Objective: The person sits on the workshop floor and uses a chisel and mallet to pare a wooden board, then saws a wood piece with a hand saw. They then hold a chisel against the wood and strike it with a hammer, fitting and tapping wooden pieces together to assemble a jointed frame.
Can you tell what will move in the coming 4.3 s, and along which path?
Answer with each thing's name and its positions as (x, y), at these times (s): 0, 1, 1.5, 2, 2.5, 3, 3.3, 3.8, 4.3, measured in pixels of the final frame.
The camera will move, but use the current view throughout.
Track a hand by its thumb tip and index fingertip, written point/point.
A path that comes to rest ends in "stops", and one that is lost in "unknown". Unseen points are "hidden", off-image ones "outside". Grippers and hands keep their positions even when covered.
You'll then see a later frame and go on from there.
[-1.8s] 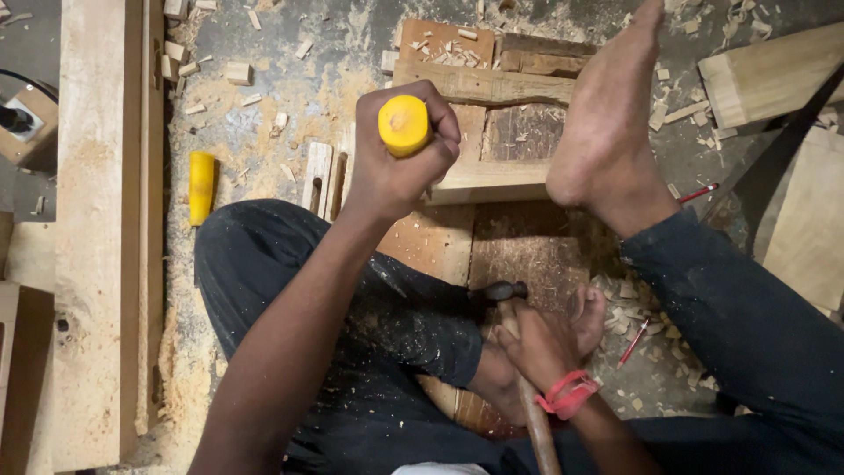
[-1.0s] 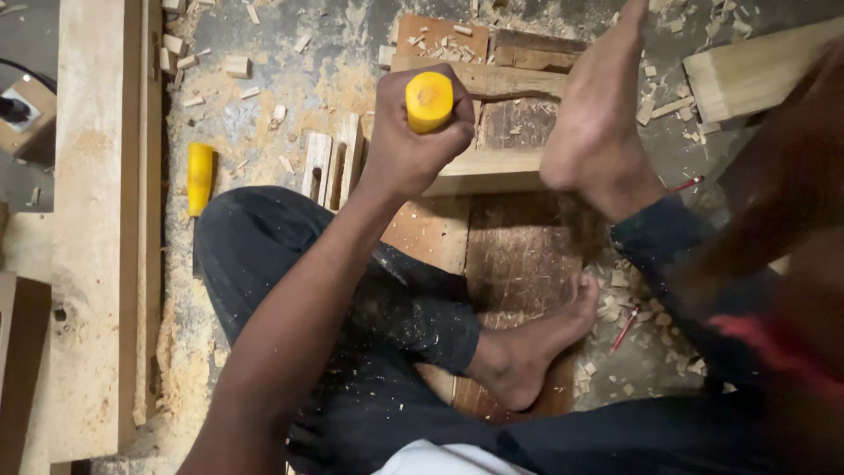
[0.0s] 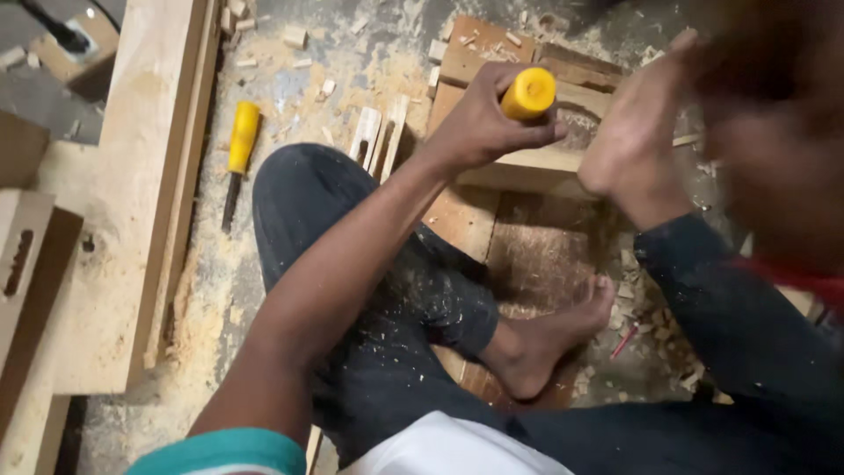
wide chisel with yellow handle: (525, 98) (522, 102) (527, 100) (520, 110) (524, 102) (520, 103) (515, 102) (468, 48) (333, 51)
ball-peen hammer with wooden handle: hidden (649, 58) (631, 78) (586, 89) (612, 111) (612, 95) (587, 129) (674, 186) (539, 331)
left hand: (565, 134)/(548, 112) (564, 147)/(549, 121) (562, 142)/(552, 110) (555, 142)/(551, 108) (562, 132)/(547, 113) (552, 135)/(541, 115) (547, 138)/(545, 117) (520, 59)/(502, 58) (421, 59)/(388, 48)
right hand: (638, 84)/(686, 33) (633, 110)/(698, 25) (641, 106)/(669, 36) (594, 138)/(611, 89) (590, 137)/(614, 104) (607, 134)/(615, 117) (576, 152)/(593, 137) (636, 214)/(642, 224) (613, 125)/(670, 52)

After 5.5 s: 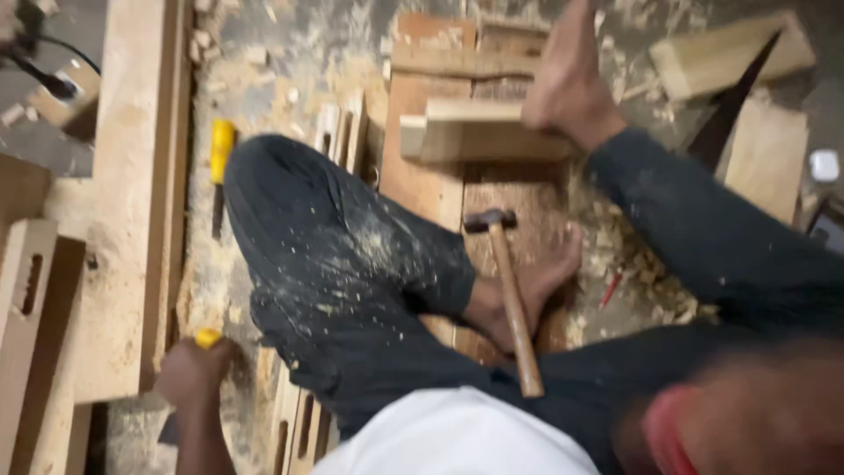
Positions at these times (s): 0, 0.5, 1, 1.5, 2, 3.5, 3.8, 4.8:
wide chisel with yellow handle: (200, 351) (205, 361) (187, 384) stops
ball-peen hammer with wooden handle: (509, 290) (509, 290) (509, 290) (509, 290) (509, 290) (483, 290) (492, 284) outside
wooden board with tenon ends: (485, 132) (484, 125) (437, 107) (431, 155) (311, 201) (247, 64) (267, 56) (311, 37)
left hand: (232, 344)/(202, 351) (214, 360)/(181, 359) (314, 266)/(302, 206) (382, 208)/(388, 164) (375, 262)/(348, 224) (286, 105)/(276, 104) (302, 106)/(291, 103) (338, 93)/(323, 91)
right hand: (510, 98)/(549, 32) (482, 118)/(488, 90) (484, 16)/(467, 32) (477, 81)/(439, 79) (417, 180)/(392, 180) (469, 261)/(490, 226) (481, 255)/(491, 222) (480, 8)/(489, 5)

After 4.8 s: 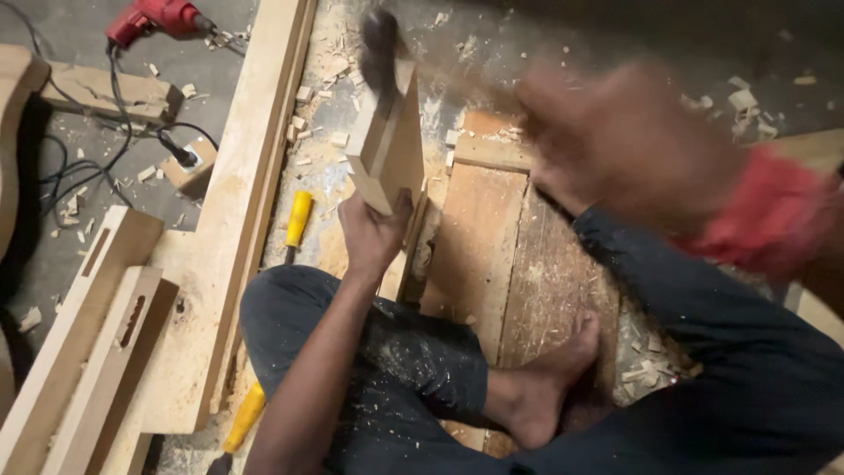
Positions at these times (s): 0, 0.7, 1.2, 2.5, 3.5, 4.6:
ball-peen hammer with wooden handle: (481, 90) (445, 74) (479, 78) hidden hidden hidden
wooden board with tenon ends: (390, 145) (412, 157) (410, 159) (405, 149) (401, 151) (399, 162)
left hand: (406, 193)/(394, 189) (419, 192)/(404, 186) (422, 190)/(407, 187) (412, 203)/(392, 115) (410, 206)/(405, 172) (406, 211)/(409, 186)
right hand: (540, 155)/(549, 150) (525, 99)/(539, 100) (536, 103)/(542, 99) (500, 126)/(502, 115) (513, 128)/(513, 115) unknown

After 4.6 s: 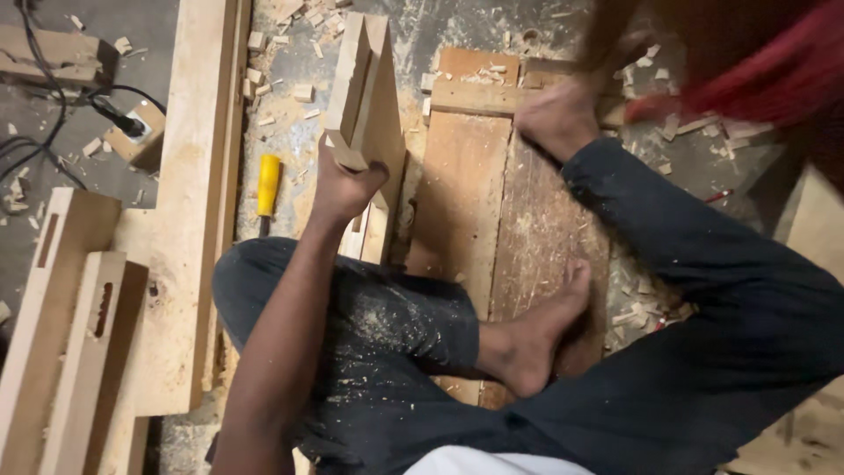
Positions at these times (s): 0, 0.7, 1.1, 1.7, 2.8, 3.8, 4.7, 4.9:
ball-peen hammer with wooden handle: hidden (446, 7) outside outside (437, 21) (521, 291) (535, 289) (502, 257)
wooden board with tenon ends: (368, 112) (371, 127) (370, 105) (371, 108) (367, 114) (378, 117) (372, 86) (372, 87)
left hand: (381, 167)/(381, 139) (381, 159)/(368, 118) (384, 153)/(350, 56) (386, 154)/(354, 59) (380, 155)/(375, 138) (323, 13)/(307, 30) (404, 146)/(360, 72) (390, 130)/(370, 107)

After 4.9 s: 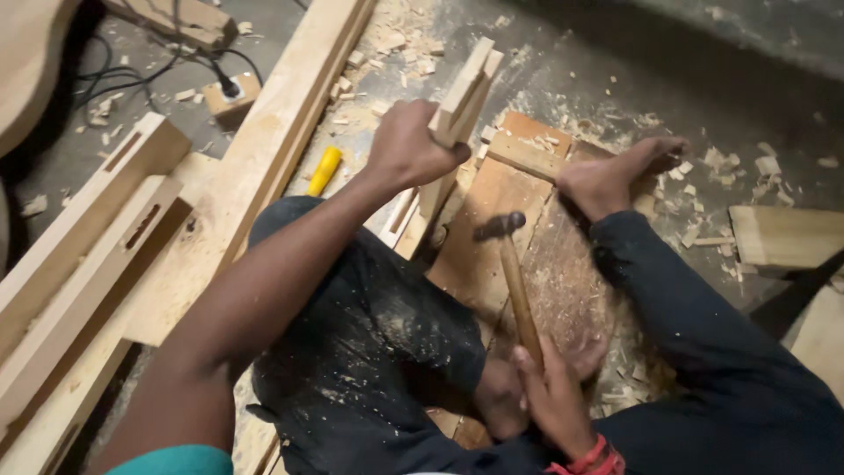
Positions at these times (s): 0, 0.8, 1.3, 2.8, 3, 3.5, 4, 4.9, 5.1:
ball-peen hammer with wooden handle: (518, 298) (472, 242) (483, 255) (572, 236) (583, 252) (762, 309) (711, 216) (492, 268) (527, 297)
wooden board with tenon ends: (459, 112) (504, 74) (521, 62) (485, 78) (491, 78) (500, 98) (493, 93) (477, 102) (472, 100)
left hand: (463, 150)/(450, 129) (515, 102)/(487, 77) (514, 107)/(491, 74) (481, 98)/(462, 82) (485, 106)/(462, 89) (498, 118)/(483, 91) (497, 94)/(477, 72) (488, 93)/(464, 73) (466, 105)/(442, 99)
right hand: (523, 353)/(521, 345) (487, 291)/(505, 298) (497, 290)/(510, 288) (554, 331)/(551, 317) (522, 319)/(534, 300) (599, 335)/(593, 307) (606, 318)/(595, 303) (516, 312)/(522, 323) (537, 338)/(534, 352)

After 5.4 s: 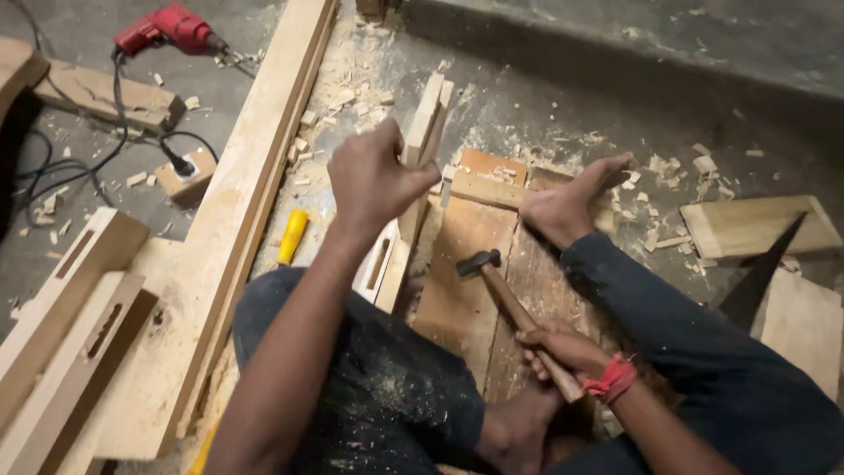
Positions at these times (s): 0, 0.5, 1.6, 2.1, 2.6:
ball-peen hammer with wooden handle: (517, 314) (500, 324) (548, 234) (508, 120) (521, 199)
left hand: (428, 160)/(393, 158) (228, 135)/(269, 153) (320, 132)/(331, 157) (315, 134)/(325, 157) (289, 182)/(247, 155)
right hand: (526, 335)/(526, 340) (509, 356)/(527, 344) (559, 266)/(559, 258) (553, 106)/(561, 112) (529, 215)/(532, 213)

